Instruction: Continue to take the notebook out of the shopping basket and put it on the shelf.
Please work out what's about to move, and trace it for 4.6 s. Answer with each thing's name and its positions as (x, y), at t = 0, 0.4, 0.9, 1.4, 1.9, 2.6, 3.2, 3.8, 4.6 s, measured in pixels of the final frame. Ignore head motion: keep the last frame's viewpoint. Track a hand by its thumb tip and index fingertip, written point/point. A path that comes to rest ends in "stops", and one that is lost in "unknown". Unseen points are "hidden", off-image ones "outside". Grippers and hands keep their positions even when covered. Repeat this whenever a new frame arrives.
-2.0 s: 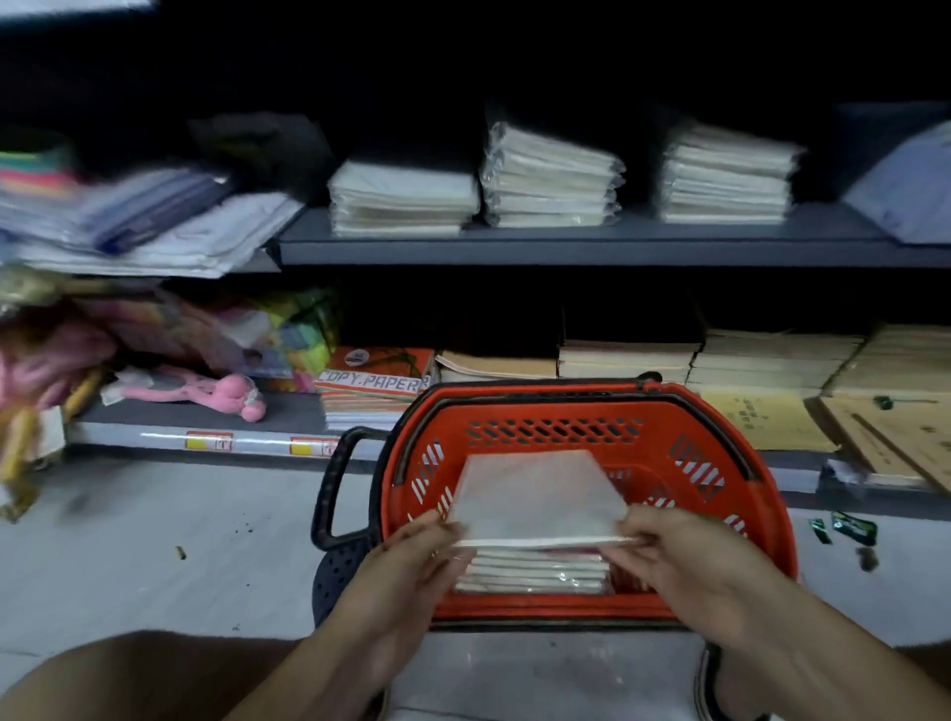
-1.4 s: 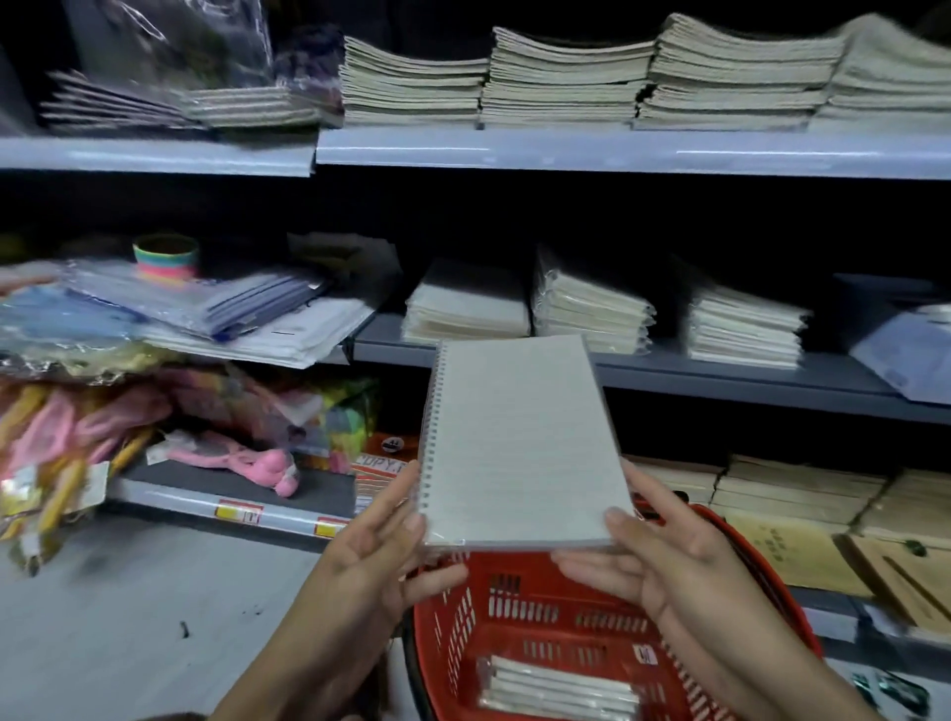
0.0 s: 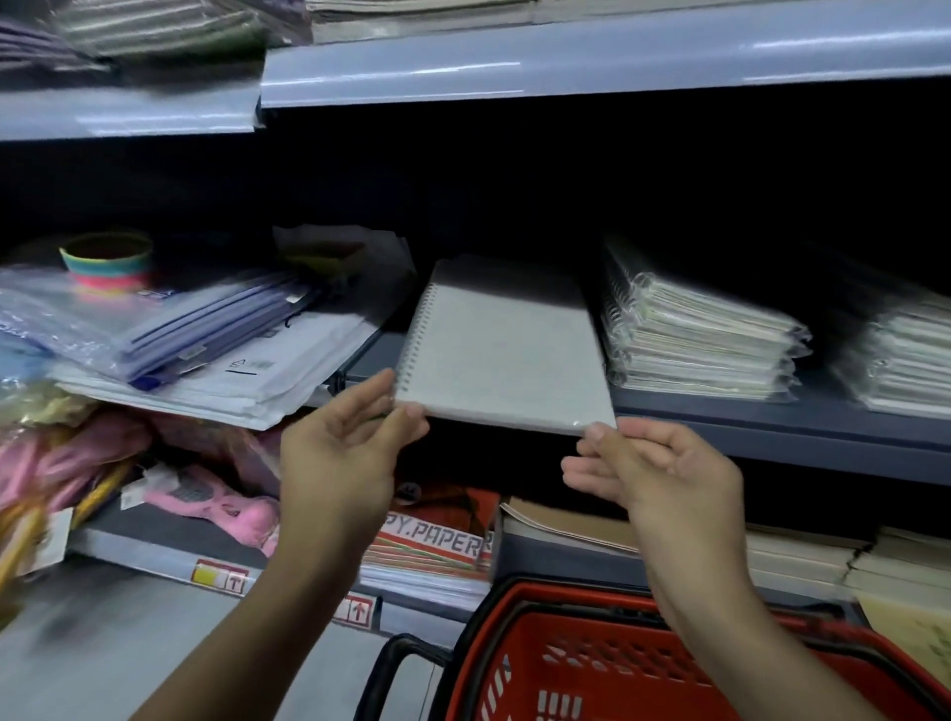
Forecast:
white spiral notebook in plastic wrap: (505, 342) (510, 303) (510, 305) (510, 305) (510, 305) (510, 305) (510, 305) (510, 305) hidden
white spiral notebook in plastic wrap: outside outside outside outside outside outside outside outside (498, 346)
left hand: (416, 409)/(397, 369) (444, 318)/(421, 300) (447, 370)/(425, 335) outside outside outside outside outside/(350, 709) (413, 392)/(376, 349)
right hand: (595, 429)/(609, 423) (588, 346)/(590, 349) (663, 380)/(671, 364) outside outside outside outside outside (608, 417)/(641, 385)

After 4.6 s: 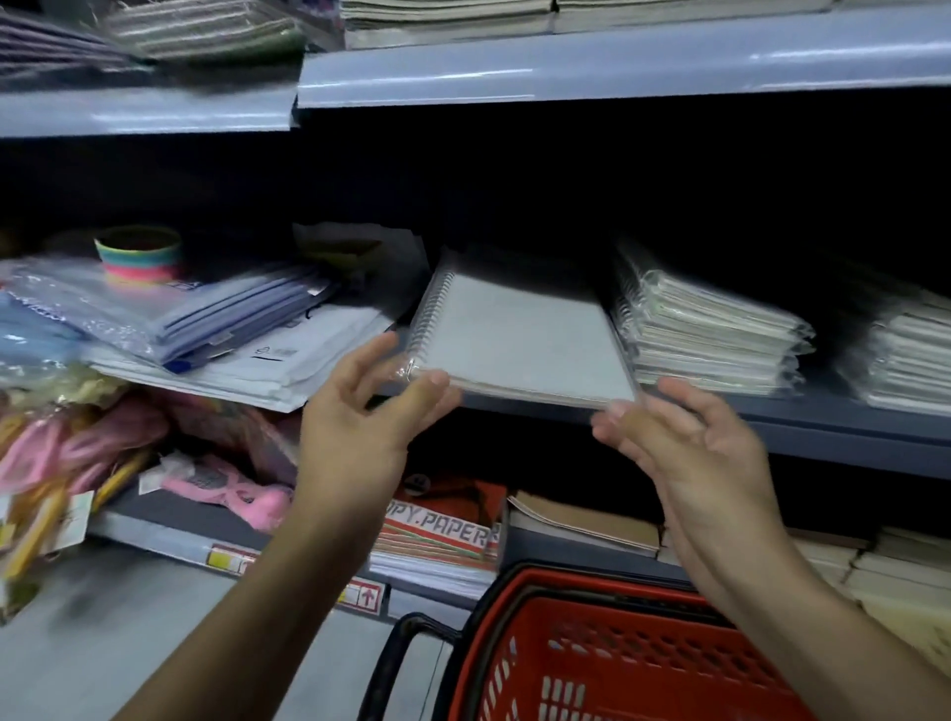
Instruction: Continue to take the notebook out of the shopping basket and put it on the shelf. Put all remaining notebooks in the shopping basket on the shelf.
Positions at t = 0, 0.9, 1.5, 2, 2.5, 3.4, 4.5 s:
white spiral notebook in plastic wrap: (517, 330) (519, 281) (545, 310) (545, 310) (545, 310) (545, 310) hidden
white spiral notebook in plastic wrap: outside outside outside outside outside outside (512, 318)
left hand: (436, 373)/(401, 334) (450, 302)/(423, 282) (544, 558)/(535, 547) outside outside outside (427, 346)/(416, 321)
right hand: (618, 401)/(649, 373) (595, 327)/(603, 335) (787, 627)/(796, 613) outside outside outside (594, 378)/(598, 367)

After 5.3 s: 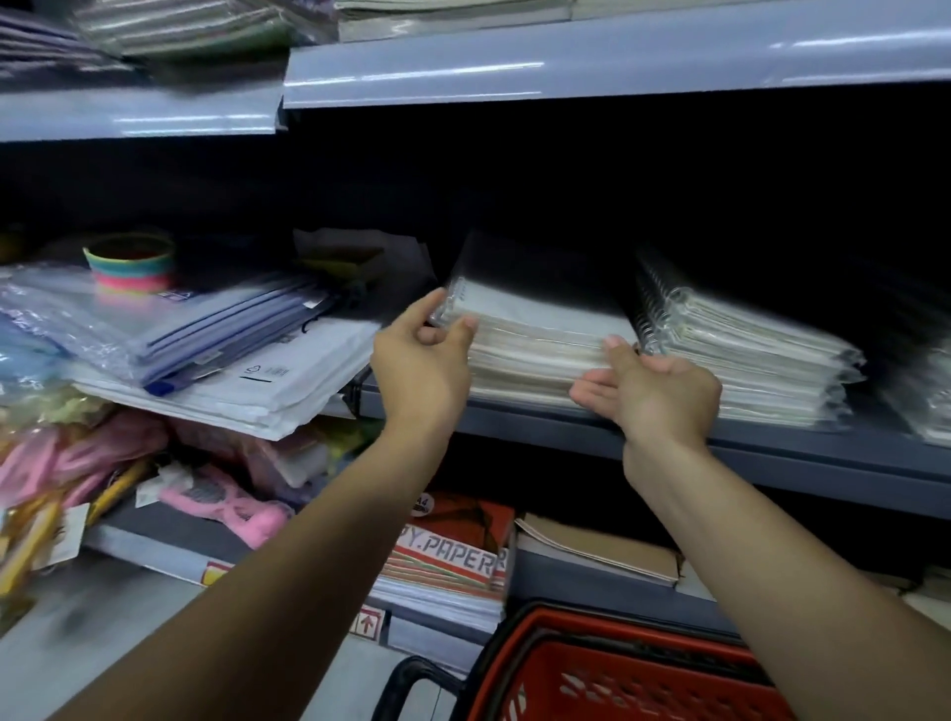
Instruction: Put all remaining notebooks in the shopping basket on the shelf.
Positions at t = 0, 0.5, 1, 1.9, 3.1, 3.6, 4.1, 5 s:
white spiral notebook in plastic wrap: (541, 294) (553, 332) (553, 332) (553, 332) hidden hidden hidden hidden
white spiral notebook in plastic wrap: outside outside outside outside (560, 447) (541, 352) (535, 332) (550, 288)
left hand: (469, 312)/(438, 288) (553, 653)/(543, 620) outside outside (374, 554)/(384, 441) (432, 404)/(401, 358) (434, 341)/(414, 325) (463, 359)/(446, 349)
right hand: (609, 337)/(616, 358) (784, 687)/outside outside outside (719, 595)/(730, 470) (640, 445)/(652, 394) (617, 400)/(636, 361) (672, 375)/(683, 420)

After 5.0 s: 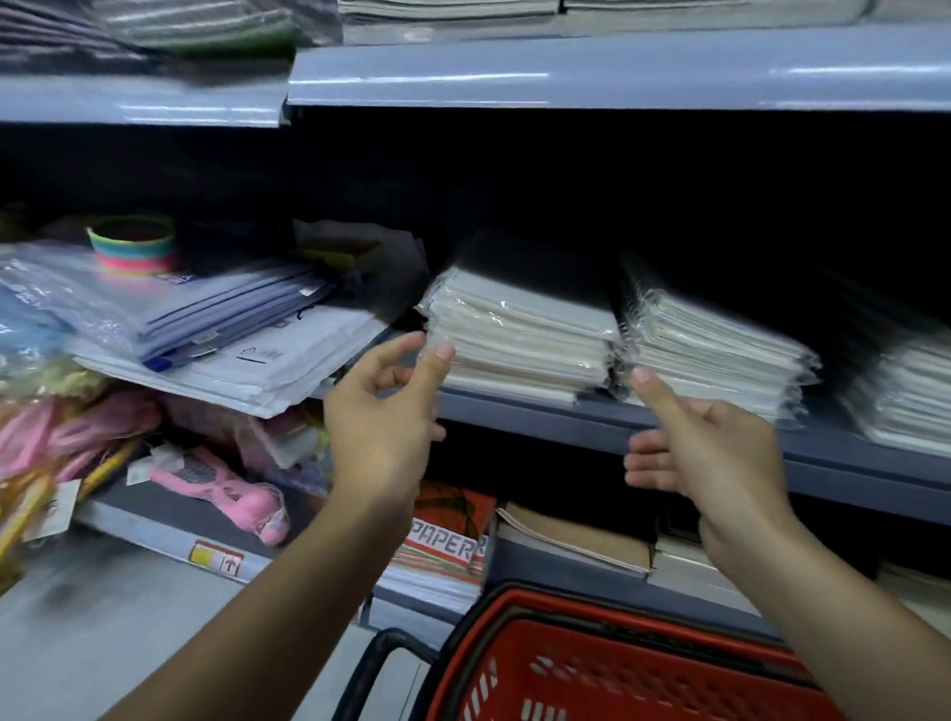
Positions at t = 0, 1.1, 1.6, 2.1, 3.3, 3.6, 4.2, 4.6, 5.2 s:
white spiral notebook in plastic wrap: hidden outside outside outside (553, 376) (513, 315) (524, 292) (530, 277) (529, 290)
left hand: (445, 345)/(430, 335) outside outside outside (418, 454)/(428, 389) (414, 318)/(418, 298) (436, 314)/(419, 291) (456, 282)/(430, 263) (547, 605)/(547, 599)
right hand: (636, 367)/(647, 410) outside outside outside (692, 517)/(692, 415) (598, 379)/(608, 346) (586, 357)/(619, 333) (591, 316)/(628, 304) (712, 667)/(707, 686)

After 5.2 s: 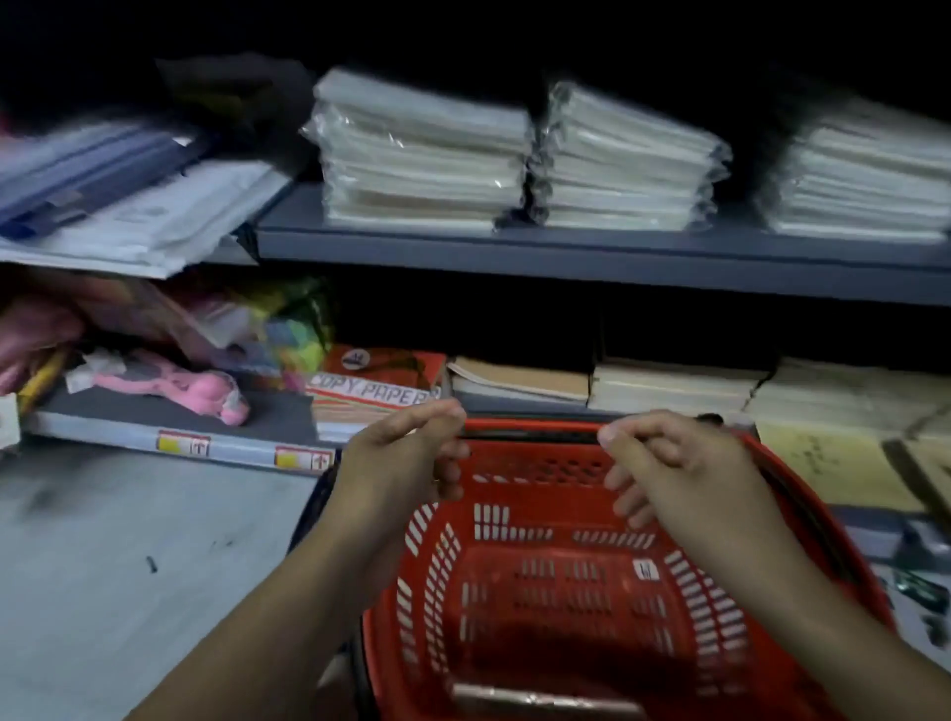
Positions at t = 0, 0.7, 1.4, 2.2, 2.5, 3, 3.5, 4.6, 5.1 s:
white spiral notebook in plastic wrap: (547, 699) (550, 708) (557, 634) (526, 492) (456, 440) (392, 95) (391, 83) (420, 72) (420, 72)
left hand: (465, 404)/(469, 403) (502, 677)/(489, 673) (483, 597)/(490, 592) (321, 712)/(344, 551) (294, 599)/(311, 505) (258, 179)/(265, 128) (270, 123)/(245, 94) (355, 269)/(356, 251) (502, 622)/(502, 606)
right hand: (606, 428)/(601, 443) (581, 672)/(620, 698) (602, 627)/(628, 622) (701, 674)/(686, 499) (589, 631)/(615, 427) (500, 178)/(482, 108) (479, 178)/(511, 134) (601, 298)/(605, 319) (597, 618)/(610, 638)

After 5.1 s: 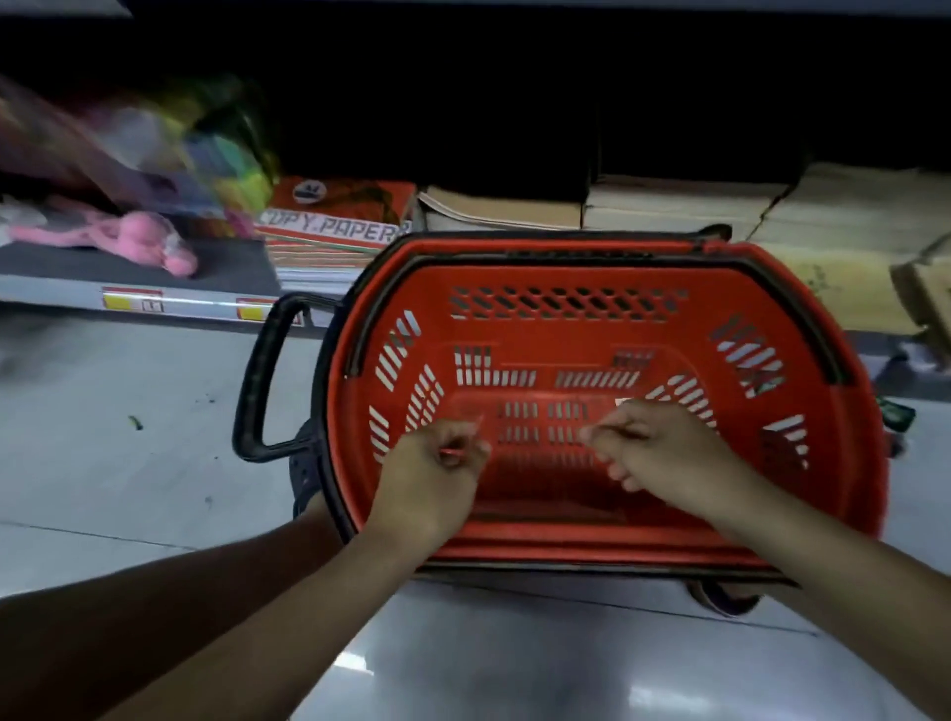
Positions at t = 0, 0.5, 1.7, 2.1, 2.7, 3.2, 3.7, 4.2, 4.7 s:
white spiral notebook in plastic wrap: hidden (528, 516) (527, 402) hidden outside outside outside stops
left hand: (480, 439)/(481, 425) (485, 491)/(471, 467) (356, 493)/(420, 360) (186, 364)/(211, 193) outside outside outside outside outside
right hand: (579, 430)/(591, 446) (562, 508)/(591, 534) (729, 462)/(686, 388) (709, 312)/(631, 178) outside outside outside outside outside

